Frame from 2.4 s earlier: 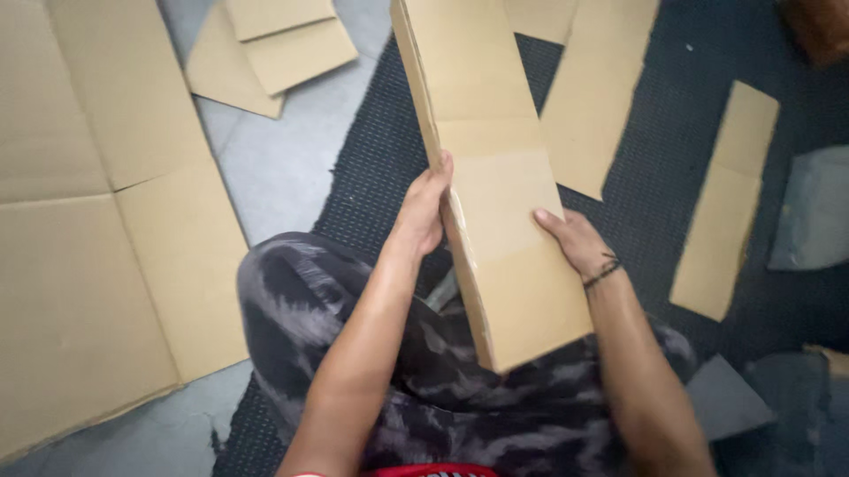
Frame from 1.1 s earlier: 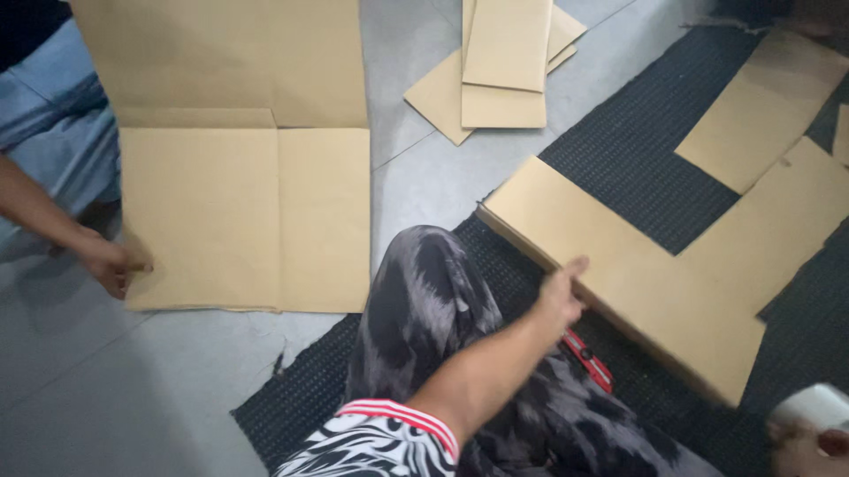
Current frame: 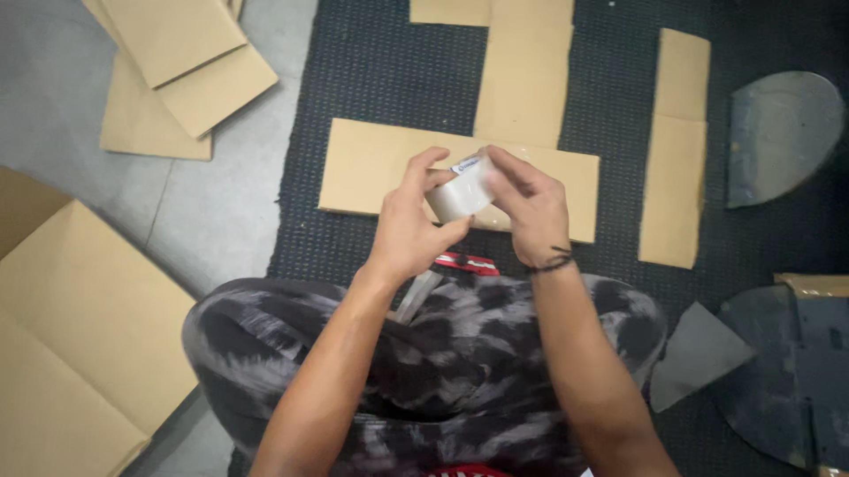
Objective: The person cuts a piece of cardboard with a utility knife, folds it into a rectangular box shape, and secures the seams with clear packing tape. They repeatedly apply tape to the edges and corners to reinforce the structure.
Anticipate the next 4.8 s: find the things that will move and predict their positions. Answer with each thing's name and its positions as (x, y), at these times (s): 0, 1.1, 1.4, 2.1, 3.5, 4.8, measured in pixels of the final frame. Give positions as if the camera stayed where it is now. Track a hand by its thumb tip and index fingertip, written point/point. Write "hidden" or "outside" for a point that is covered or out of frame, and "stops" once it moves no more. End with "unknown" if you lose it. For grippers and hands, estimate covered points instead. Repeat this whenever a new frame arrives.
long flat cardboard box: (458, 176) (458, 176) (458, 176) (460, 178) (485, 115) (460, 166)
roll of clear packing tape: (460, 191) (346, 245) (347, 249) (345, 237) (346, 144) (337, 206)
left hand: (467, 221)/(441, 148) (355, 219)/(349, 220) (354, 224)/(349, 221) (349, 207)/(348, 211) (355, 128)/(342, 117) (346, 175)/(326, 166)
right hand: (499, 173)/(491, 153) (351, 122)/(365, 112) (346, 112)/(359, 124) (405, 223)/(382, 158) (384, 124)/(413, 89) (392, 216)/(378, 147)

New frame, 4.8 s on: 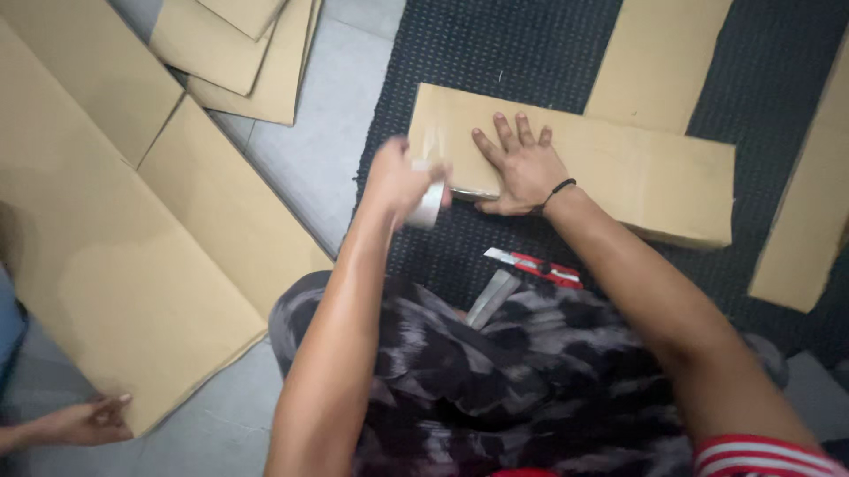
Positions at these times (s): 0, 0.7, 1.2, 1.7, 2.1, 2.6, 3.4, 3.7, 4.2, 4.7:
long flat cardboard box: (573, 166) (605, 155) (619, 105) (614, 94) (614, 94) (616, 91) (560, 184) stops
roll of clear packing tape: (427, 196) (431, 182) (451, 135) (448, 131) (445, 130) (436, 137) (354, 181) (342, 173) (365, 180) (365, 187)
red utility knife: (535, 268) (535, 268) (535, 268) (529, 238) (530, 96) (497, 86) (498, 259) (516, 267) stops
left hand: (444, 165)/(419, 149) (439, 165)/(411, 152) (450, 92)/(435, 104) (455, 74)/(463, 93) (436, 75)/(460, 94) (434, 82)/(443, 91) (403, 207)/(389, 173) (403, 163)/(371, 148) (397, 164)/(397, 151) (417, 174)/(391, 158)
right hand: (481, 211)/(477, 131) (504, 164)/(497, 106) (520, 116)/(551, 73) (536, 251)/(547, 229) (541, 124)/(551, 99) (505, 100)/(511, 83) (507, 270)/(504, 257) (469, 232)/(490, 207) (434, 130)/(449, 100) (434, 140)/(453, 113)

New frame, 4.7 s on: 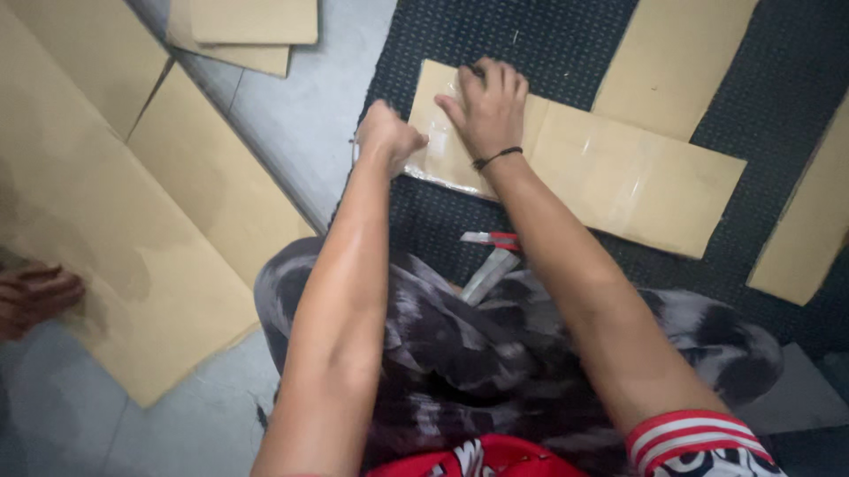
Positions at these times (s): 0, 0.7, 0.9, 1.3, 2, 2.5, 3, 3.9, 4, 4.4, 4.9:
long flat cardboard box: (573, 159) (571, 154) (571, 154) (571, 154) (571, 154) (571, 154) (573, 153) (637, 65) (635, 69) (641, 65) (573, 141)
roll of clear packing tape: (363, 148) (394, 149) (388, 132) (497, 205) (483, 229) (478, 233) (480, 227) (556, 85) (554, 89) (554, 80) (533, 75)
left hand: (420, 138)/(393, 119) (418, 113)/(393, 106) (397, 83)/(381, 86) (498, 160)/(509, 146) (505, 209)/(497, 202) (498, 214)/(492, 204) (501, 204)/(494, 194) (589, 42)/(541, 24) (580, 59)/(538, 40) (580, 59)/(543, 26) (562, 47)/(531, 22)
right hand: (440, 101)/(463, 72) (423, 173)/(420, 139) (430, 173)/(413, 152) (508, 183)/(508, 167) (536, 70)/(541, 70) (532, 91)/(543, 89) (547, 216)/(560, 127) (600, 76)/(658, 40) (601, 75)/(659, 40) (612, 61)/(665, 33) (557, 119)/(585, 77)

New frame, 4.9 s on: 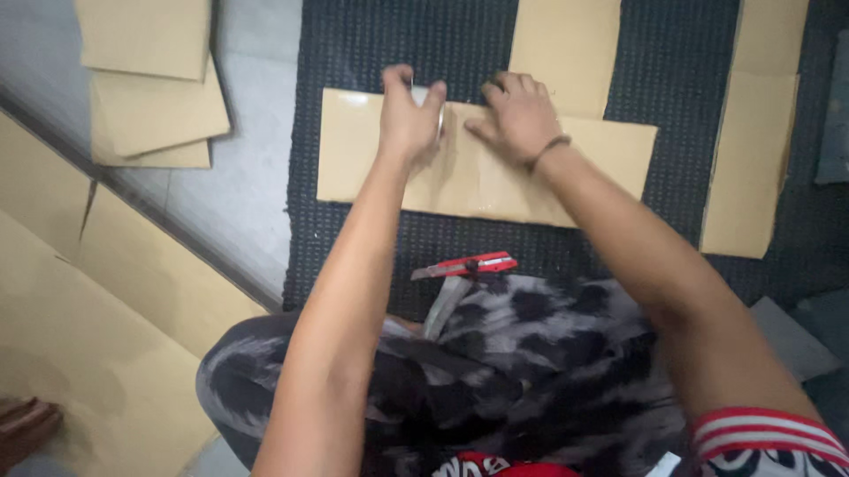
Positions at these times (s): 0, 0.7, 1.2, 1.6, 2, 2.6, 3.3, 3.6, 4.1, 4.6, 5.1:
long flat cardboard box: (486, 159) (479, 146) (497, 142) (498, 125) (494, 118) (498, 108) stops
roll of clear packing tape: (427, 111) (410, 228) (414, 173) (415, 153) (412, 161) (417, 157) (410, 178) (420, 167) (422, 166) (422, 169) (411, 175)
red utility knife: (466, 266) (466, 266) (466, 266) (466, 266) (466, 266) (466, 266) (466, 266) (466, 266) (455, 265) (501, 142) (492, 204)
left hand: (443, 81)/(411, 65) (424, 205)/(399, 185) (431, 145)/(392, 117) (435, 111)/(393, 94) (426, 135)/(398, 125) (428, 137)/(415, 124) (422, 157)/(415, 141) (428, 138)/(431, 132) (425, 123)/(430, 130) (410, 123)/(429, 133) (410, 121)/(421, 139)
right hand: (460, 144)/(478, 100) (462, 205)/(455, 123) (470, 159)/(470, 113) (451, 152)/(495, 108) (452, 141)/(495, 96) (455, 133)/(499, 85) (405, 113)/(433, 57) (410, 124)/(441, 67) (461, 273)/(460, 248) (501, 169)/(514, 146) (494, 220)/(513, 209)

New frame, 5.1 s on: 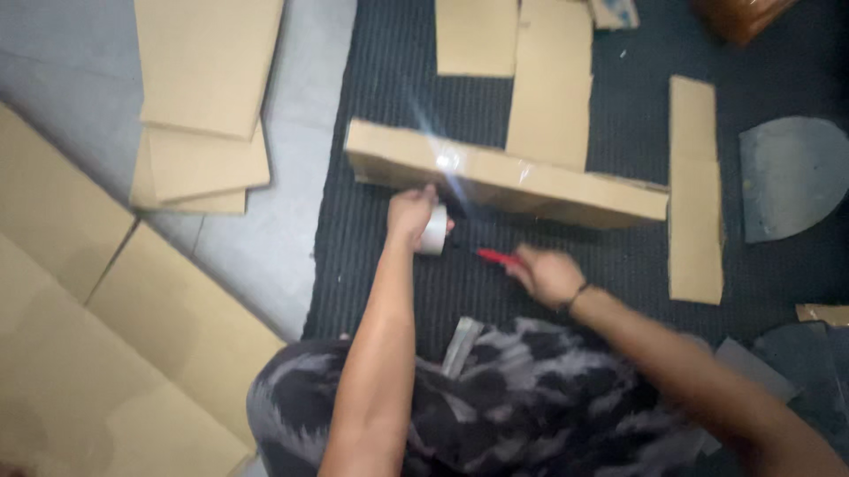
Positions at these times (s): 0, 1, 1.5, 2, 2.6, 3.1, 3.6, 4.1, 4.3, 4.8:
long flat cardboard box: (504, 176) (439, 197) (415, 198) (424, 200) (424, 200) (428, 201) (429, 205) (431, 205) (422, 202) (423, 197)
roll of clear packing tape: (431, 229) (446, 300) (487, 311) (519, 319) (500, 322) (500, 320) (496, 328) (492, 327) (489, 329) (518, 313)
red utility knife: (499, 257) (491, 300) stops
left hand: (434, 184)/(441, 199) (431, 273)/(433, 268) (479, 279)/(481, 278) (526, 306)/(505, 277) (514, 307)/(502, 296) (512, 301)/(503, 294) (513, 309)/(495, 292) (453, 263)/(446, 264) (443, 267)/(446, 227) (425, 237)/(454, 207)
right hand: (505, 268)/(520, 260) (462, 246)/(466, 227) (520, 270)/(531, 283) (536, 245)/(537, 238) (527, 205)/(542, 200) (507, 253)/(566, 228) (497, 277)/(539, 241) (501, 284)/(547, 265) (493, 310)/(512, 324) (516, 297)/(512, 306)

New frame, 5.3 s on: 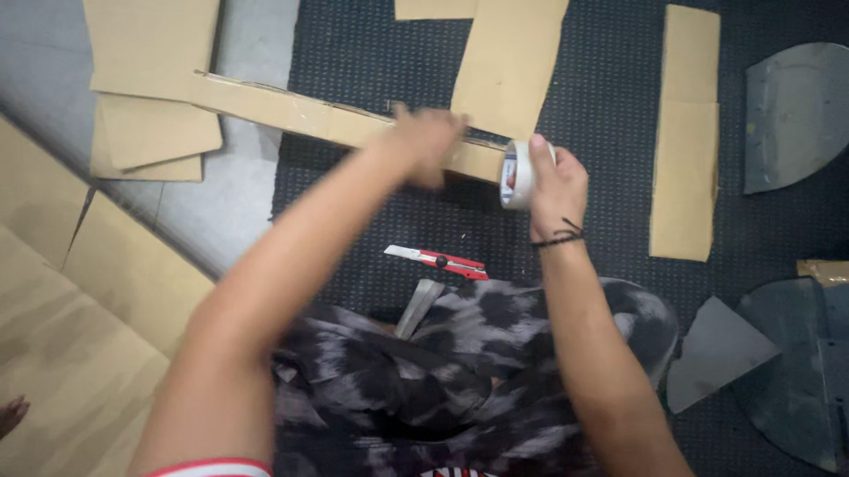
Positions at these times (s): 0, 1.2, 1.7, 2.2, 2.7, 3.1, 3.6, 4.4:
long flat cardboard box: (358, 127) (367, 137) (361, 180) (356, 175) (351, 152) (343, 141) (359, 178) (362, 159)
roll of clear packing tape: (521, 174) (512, 190) (480, 157) (493, 205) (485, 213) (483, 188) (496, 175) (488, 234)
left hand: (431, 184)/(461, 122) (476, 173)/(468, 136) (449, 209)/(459, 132) (437, 226)/(457, 154) (439, 187)/(451, 134) (421, 163)/(432, 129) (428, 178)/(434, 138) (437, 224)/(462, 152)
right hand: (538, 138)/(520, 154) (515, 177)/(502, 182) (489, 118)/(481, 149) (490, 167)/(490, 195) (483, 190)/(476, 207) (483, 160)/(473, 180) (500, 142)/(491, 165) (491, 202)/(480, 223)

